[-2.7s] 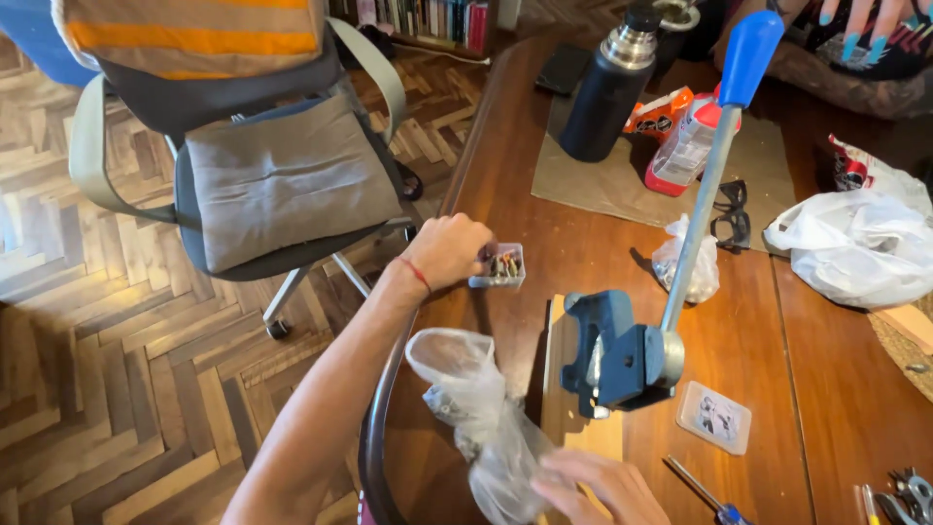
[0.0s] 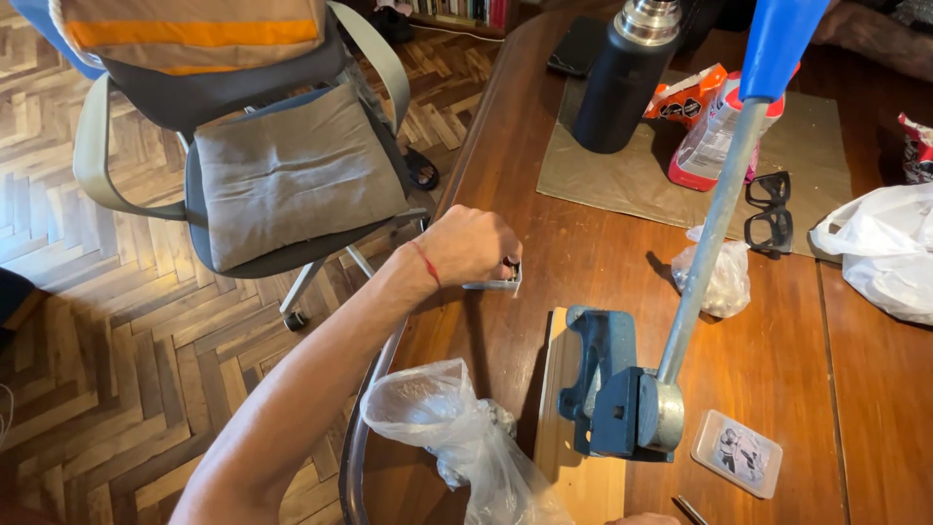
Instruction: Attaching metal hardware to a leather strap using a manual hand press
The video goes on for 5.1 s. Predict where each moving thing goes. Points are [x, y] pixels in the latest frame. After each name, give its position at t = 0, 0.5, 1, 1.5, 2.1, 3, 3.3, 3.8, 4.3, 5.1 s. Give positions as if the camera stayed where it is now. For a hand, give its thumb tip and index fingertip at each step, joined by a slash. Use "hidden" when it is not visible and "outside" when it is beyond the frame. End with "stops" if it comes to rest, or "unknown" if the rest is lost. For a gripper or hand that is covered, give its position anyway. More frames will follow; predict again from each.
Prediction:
small round metal rivet cap: hidden hidden hidden hidden [438, 213] outside hidden hidden hidden hidden
small brass rivet piece: hidden hidden hidden hidden [486, 243] outside outside [658, 524] [651, 466] hidden
left hand: [505, 274]/[511, 262] [501, 276]/[502, 263] [512, 278]/[503, 268] [499, 258]/[469, 252] [483, 230]/[487, 237] outside outside/[570, 498] [593, 455]/[559, 409] [597, 468]/[578, 400] [584, 459]/[586, 417]

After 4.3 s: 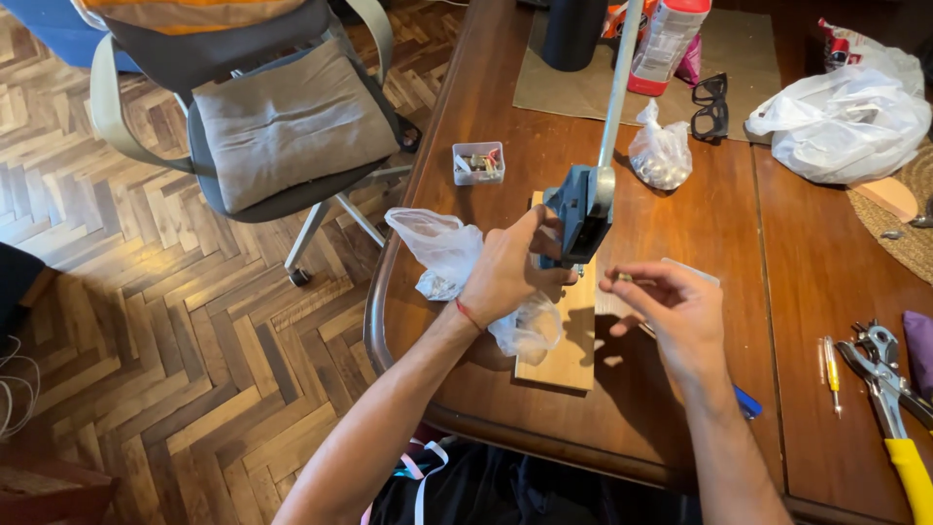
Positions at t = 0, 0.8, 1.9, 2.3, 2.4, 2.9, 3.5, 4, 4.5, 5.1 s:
left hand: [579, 284]/[562, 235] [569, 281]/[569, 249] [576, 278]/[564, 248] [575, 268]/[570, 255] [574, 264]/[569, 251] [579, 268]/[573, 267] [565, 273]/[568, 269] [563, 278]/[571, 270] stops
right hand: [615, 284]/[622, 268] [607, 260]/[597, 253] [573, 259]/[620, 239] [576, 256]/[626, 245] [581, 256]/[628, 246] [581, 263]/[604, 230] [575, 271]/[608, 219] [570, 272]/[617, 225] [563, 272]/[613, 204] [563, 279]/[604, 207]

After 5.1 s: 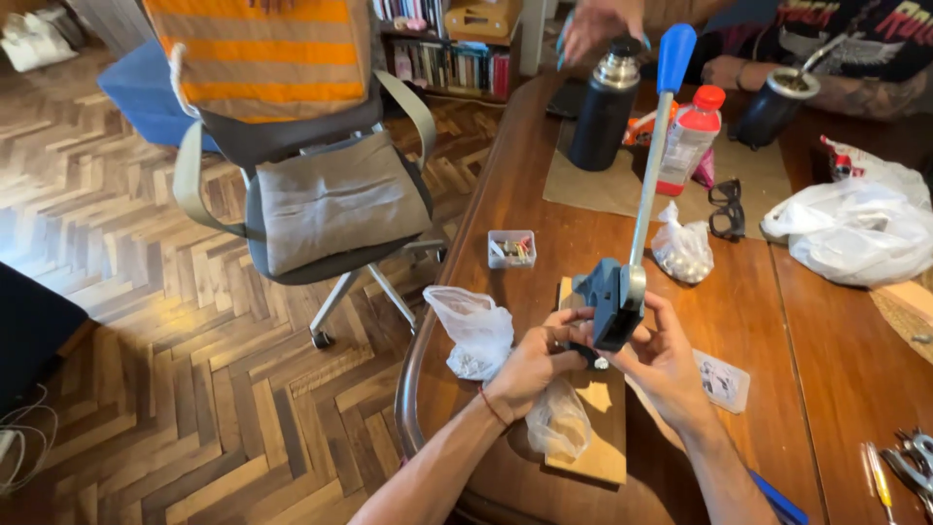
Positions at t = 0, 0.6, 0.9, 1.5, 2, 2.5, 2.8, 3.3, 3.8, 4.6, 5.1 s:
left hand: [589, 361]/[595, 348] [591, 360]/[600, 348] [589, 359]/[601, 349] [577, 365]/[595, 344] [577, 363]/[595, 343] [578, 361]/[593, 343] [576, 365]/[596, 342] [582, 360]/[597, 345] [579, 364]/[597, 346] [584, 345]/[592, 322] [585, 345]/[591, 321]
right hand: [588, 358]/[626, 292] [600, 351]/[635, 294] [603, 352]/[628, 292] [602, 348]/[635, 277] [597, 351]/[614, 290] [587, 348]/[624, 281] [609, 346]/[627, 283] [589, 355]/[623, 285] [596, 347]/[626, 286] [577, 344]/[608, 344] [573, 339]/[599, 343]

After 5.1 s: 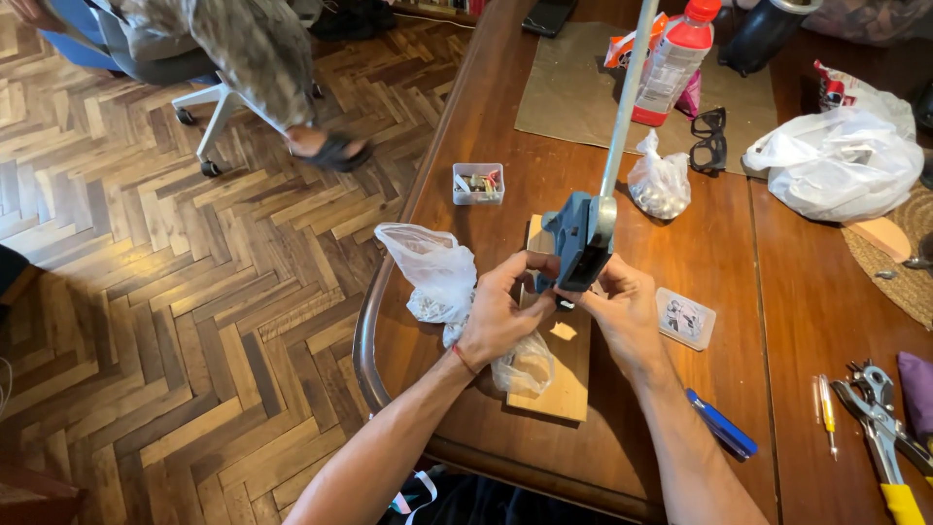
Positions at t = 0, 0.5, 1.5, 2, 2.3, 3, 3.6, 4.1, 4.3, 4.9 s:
left hand: [556, 292]/[562, 268] [563, 291]/[564, 275] [567, 302]/[553, 281] [572, 304]/[559, 281] [563, 301]/[553, 276] [443, 462]/[435, 463] outside outside outside outside/[500, 523]
right hand: [542, 287]/[570, 291] [550, 298]/[562, 291] [582, 292]/[579, 318] [579, 297]/[572, 303] [578, 294]/[574, 316] [700, 393]/[690, 405] outside outside outside outside

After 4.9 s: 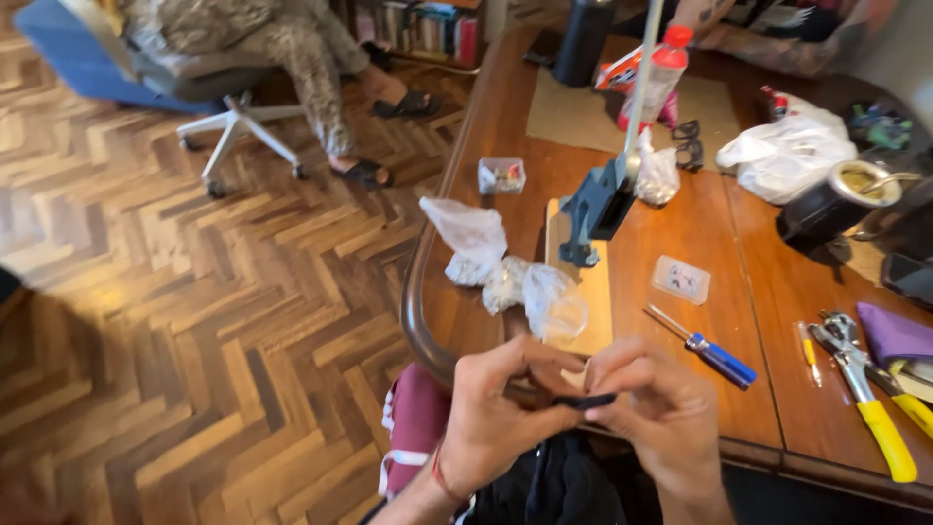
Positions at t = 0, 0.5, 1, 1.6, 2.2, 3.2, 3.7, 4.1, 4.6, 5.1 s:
black strap: [586, 401] [533, 384] [606, 436] [589, 403] [606, 409] [610, 376] [591, 364] [571, 359] [570, 372] [560, 356]
left hand: [590, 407]/[577, 370] [528, 384]/[534, 369] [629, 444]/[633, 423] [597, 407]/[596, 378] [591, 404]/[607, 374] [580, 349]/[581, 326] [591, 378]/[594, 349] [576, 369]/[573, 351] [573, 374]/[573, 362] [573, 367]/[565, 343]
right hand: [586, 409]/[597, 405] [537, 398]/[549, 393] [616, 454]/[629, 427] [574, 443]/[586, 431] [578, 426]/[597, 412] [609, 389]/[614, 391] [585, 392]/[598, 373] [732, 353]/[745, 347] [824, 364]/[833, 356] [842, 340]/[843, 332]

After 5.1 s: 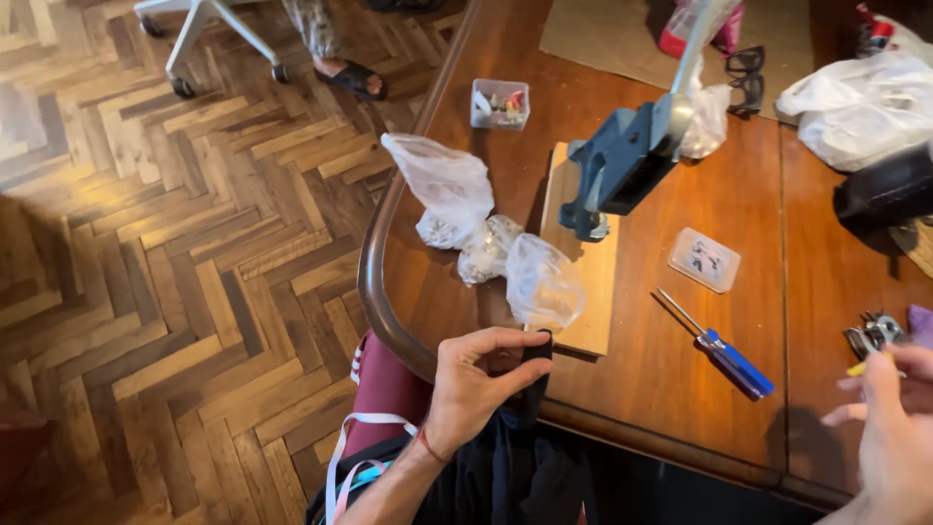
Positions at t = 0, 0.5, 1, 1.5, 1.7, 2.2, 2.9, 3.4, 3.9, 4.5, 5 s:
black strap: [535, 363] [537, 353] [534, 350] [535, 348] [536, 347] [534, 341] [536, 338] [534, 339] [537, 338] [534, 347] [526, 351]
yellow-handled seam ripper: [860, 369] [564, 380] [566, 378] [561, 374] [556, 372] [542, 371] [545, 366] [556, 373] [551, 370] [551, 381] [538, 370]
left hand: [552, 368]/[546, 337] [549, 367]/[544, 333] [547, 367]/[541, 329] [546, 366]/[542, 329] [545, 365]/[542, 328] [536, 359]/[539, 323] [532, 353]/[543, 324] [541, 357]/[538, 317] [536, 349]/[536, 309] [534, 348]/[534, 338] [525, 345]/[524, 338]
right hand: [882, 356]/[885, 346] [580, 400]/[606, 402] [569, 397]/[601, 400] [558, 389]/[589, 395] [553, 388]/[579, 394] [532, 379]/[550, 394] [535, 373]/[550, 393] [545, 381]/[565, 397] [540, 371]/[556, 388] [542, 390]/[561, 397] [538, 384]/[539, 362]

